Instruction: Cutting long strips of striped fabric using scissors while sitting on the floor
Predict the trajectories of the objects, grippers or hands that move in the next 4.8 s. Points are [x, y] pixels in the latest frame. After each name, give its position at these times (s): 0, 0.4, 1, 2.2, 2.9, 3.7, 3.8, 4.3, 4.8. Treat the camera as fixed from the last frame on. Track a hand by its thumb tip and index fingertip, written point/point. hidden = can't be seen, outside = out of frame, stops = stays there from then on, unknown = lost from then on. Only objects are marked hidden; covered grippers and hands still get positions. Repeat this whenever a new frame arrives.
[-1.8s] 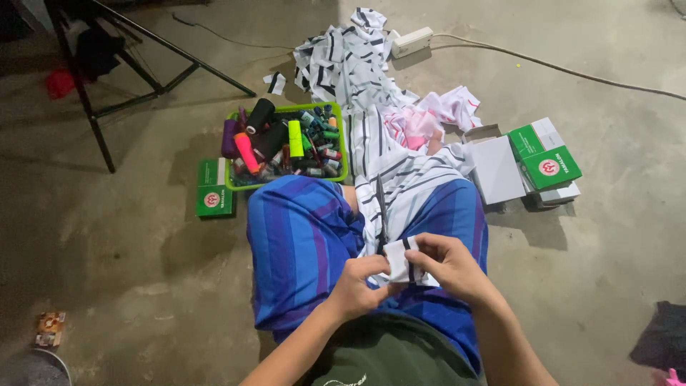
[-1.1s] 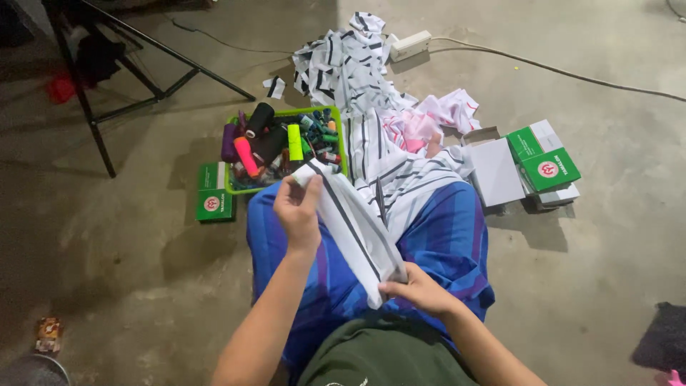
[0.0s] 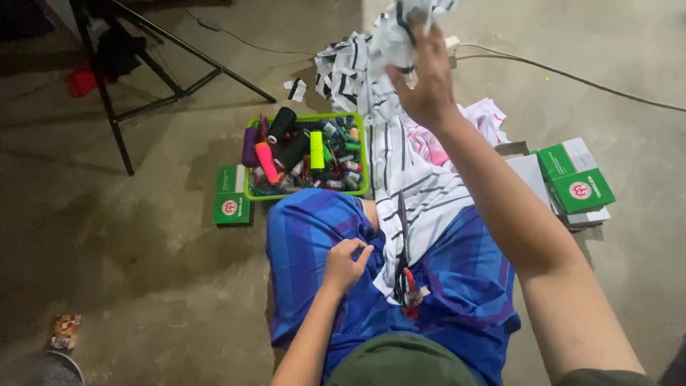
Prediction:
large black scissors: [404, 257] [404, 257] [404, 257] [404, 257] [409, 259] [411, 254] [418, 255] [474, 261] [464, 265]
left hand: [371, 247]/[366, 252] [374, 249]/[368, 252] [388, 245]/[382, 248] [389, 287]/[389, 268] [396, 280]/[394, 273] [392, 260]/[386, 256] [388, 255]/[382, 250] [399, 253]/[392, 251] [390, 245]/[394, 245]
right hand: [390, 64]/[413, 19] [395, 222]/[391, 200] [444, 295]/[434, 261] [425, 284]/[417, 268] [393, 259]/[408, 263] [402, 260]/[405, 250] [409, 261]/[412, 250] [450, 251]/[452, 263] [438, 254]/[438, 261]

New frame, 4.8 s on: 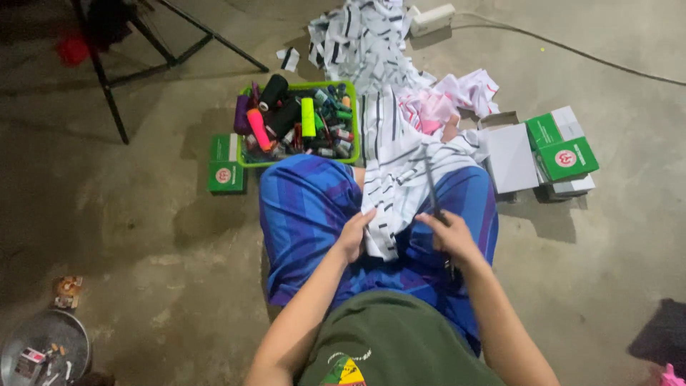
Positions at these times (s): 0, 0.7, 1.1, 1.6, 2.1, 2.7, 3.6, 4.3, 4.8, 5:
large black scissors: [438, 212] [461, 211] [486, 207] [511, 209] [529, 200] [520, 208] [476, 215] [406, 239] [445, 206] [457, 212]
large striped fabric piece: [409, 180] [403, 196] [398, 202] [424, 223] [420, 214] [417, 206] [389, 203] [430, 195] [415, 202] [417, 203]
left hand: [377, 209]/[382, 210] [350, 194]/[354, 194] [315, 204]/[318, 212] [334, 200]/[330, 194] [343, 183]/[345, 184] [331, 232]/[333, 230] [294, 240]/[290, 237] [377, 277]/[379, 258] [391, 254]/[368, 209] [380, 250]/[373, 227]
right hand: [422, 214]/[422, 222] [436, 216]/[449, 222] [461, 211]/[472, 222] [482, 211]/[494, 223] [496, 201]/[509, 210] [497, 212]/[511, 223] [462, 233]/[469, 235] [385, 259]/[384, 235] [422, 220]/[426, 204] [434, 225]/[439, 207]

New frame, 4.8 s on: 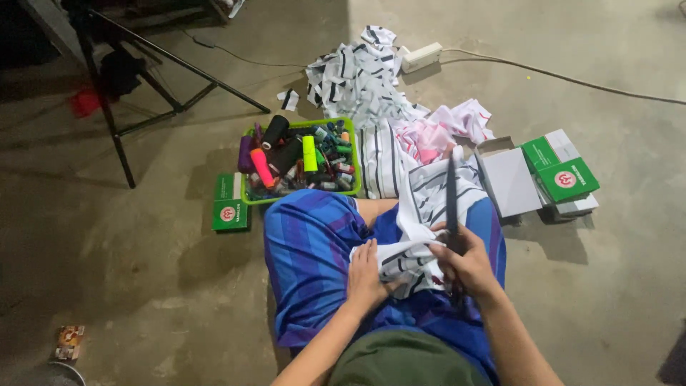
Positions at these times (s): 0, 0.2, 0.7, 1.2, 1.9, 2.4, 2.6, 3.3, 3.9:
large black scissors: [453, 234] [466, 240] [437, 235] [526, 175] [452, 231] [452, 290] [436, 253] [491, 236] [517, 215]
large striped fabric piece: [422, 231] [424, 232] [414, 241] [388, 178] [413, 226] [430, 229] [427, 222] [439, 220] [433, 236]
left hand: [401, 284]/[375, 238] [389, 280]/[381, 256] [390, 264]/[396, 251] [276, 175]/[290, 150] [372, 222]/[375, 203] [421, 241]/[400, 234] [411, 241]/[404, 241] [403, 240]/[408, 217] [382, 271]/[381, 261]
right hand: [431, 249]/[434, 232] [444, 253]/[447, 235] [425, 263]/[424, 238] [494, 201]/[499, 188] [430, 257]/[429, 226] [416, 269]/[419, 262] [419, 271]/[424, 274] [456, 250]/[470, 252] [489, 231]/[487, 232]

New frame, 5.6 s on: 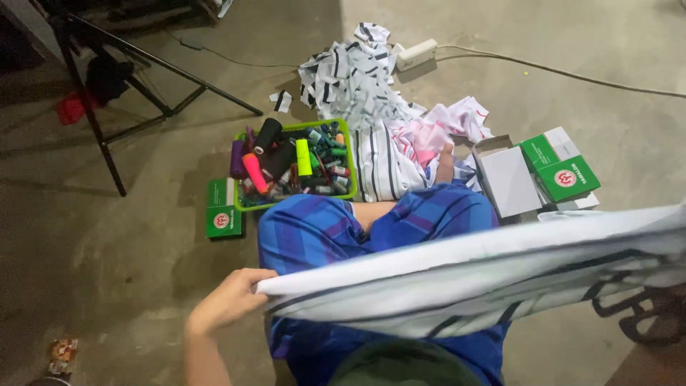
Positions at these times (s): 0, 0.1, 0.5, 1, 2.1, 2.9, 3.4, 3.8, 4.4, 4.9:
large black scissors: hidden [644, 312] [516, 187] [483, 190] [494, 247] [663, 57] [512, 216] [428, 261] [389, 264] [387, 269]
large striped fabric piece: [472, 273] [467, 272] [439, 274] [367, 181] [370, 196] [425, 44] [398, 144] [390, 150] stops
left hand: [277, 298]/[282, 296] [275, 302]/[285, 300] [363, 351]/[340, 348] [345, 231]/[364, 216] [319, 264]/[326, 259] [322, 72]/[314, 49] [368, 233]/[370, 227] [371, 238]/[373, 235] [368, 227]/[375, 239] [382, 237]/[374, 245]

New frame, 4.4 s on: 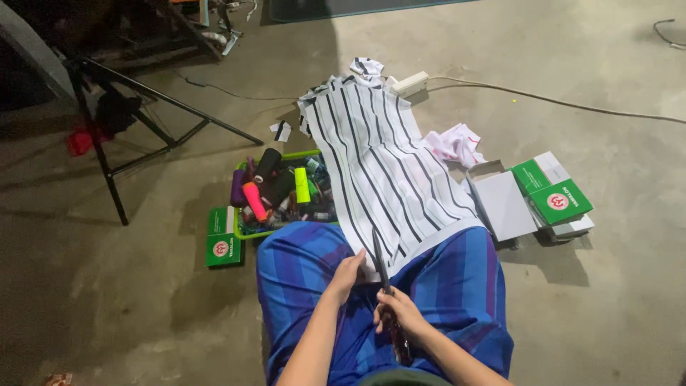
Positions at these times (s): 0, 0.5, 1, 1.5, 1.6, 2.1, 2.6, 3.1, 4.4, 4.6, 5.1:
large black scissors: [387, 289] [386, 295] [383, 298] [387, 296] [393, 296] [415, 259] [448, 214] [440, 285] [430, 272] [428, 271] [418, 283]
left hand: [366, 253]/[374, 264] [379, 262]/[372, 270] [376, 264]/[375, 270] [372, 256]/[367, 270] [364, 252]/[364, 262] [361, 248]/[359, 245] [351, 267]/[343, 247] [365, 280]/[378, 273] [356, 272]/[367, 261] [356, 281]/[373, 267] [354, 231]/[356, 206]
right hand: [378, 295]/[380, 298] [378, 301]/[378, 305] [407, 342]/[393, 322] [383, 331]/[388, 321] [384, 331]/[390, 316] [403, 267]/[406, 264] [417, 229]/[431, 221] [430, 294]/[427, 301] [422, 287]/[416, 285] [420, 290]/[415, 286] [426, 310]/[408, 295]

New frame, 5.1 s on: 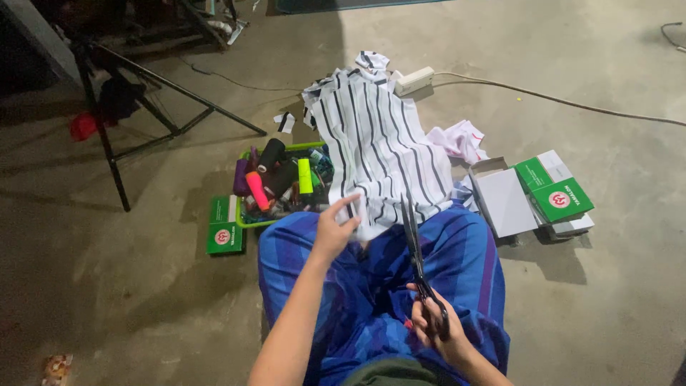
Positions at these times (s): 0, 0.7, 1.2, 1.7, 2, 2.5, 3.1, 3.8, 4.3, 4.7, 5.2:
large black scissors: [419, 273] [401, 290] [415, 284] [411, 286] [411, 287] [404, 298] [399, 300] [400, 295] stops
left hand: [358, 220]/[360, 196] [356, 198]/[360, 191] [342, 242]/[357, 232] [351, 238]/[355, 229] [353, 234]/[359, 223] [349, 206]/[354, 192] [368, 221]/[367, 197] [376, 235]/[369, 193] [378, 235]/[370, 194] [377, 236]/[370, 194] [373, 226]/[369, 195]
right hand: [427, 299]/[409, 285] [423, 318]/[392, 315] [430, 307]/[404, 306] [425, 311]/[400, 310] [426, 314]/[400, 312] [419, 329]/[395, 318] [415, 335]/[390, 320] [414, 338]/[394, 314] [412, 339]/[395, 314] stops

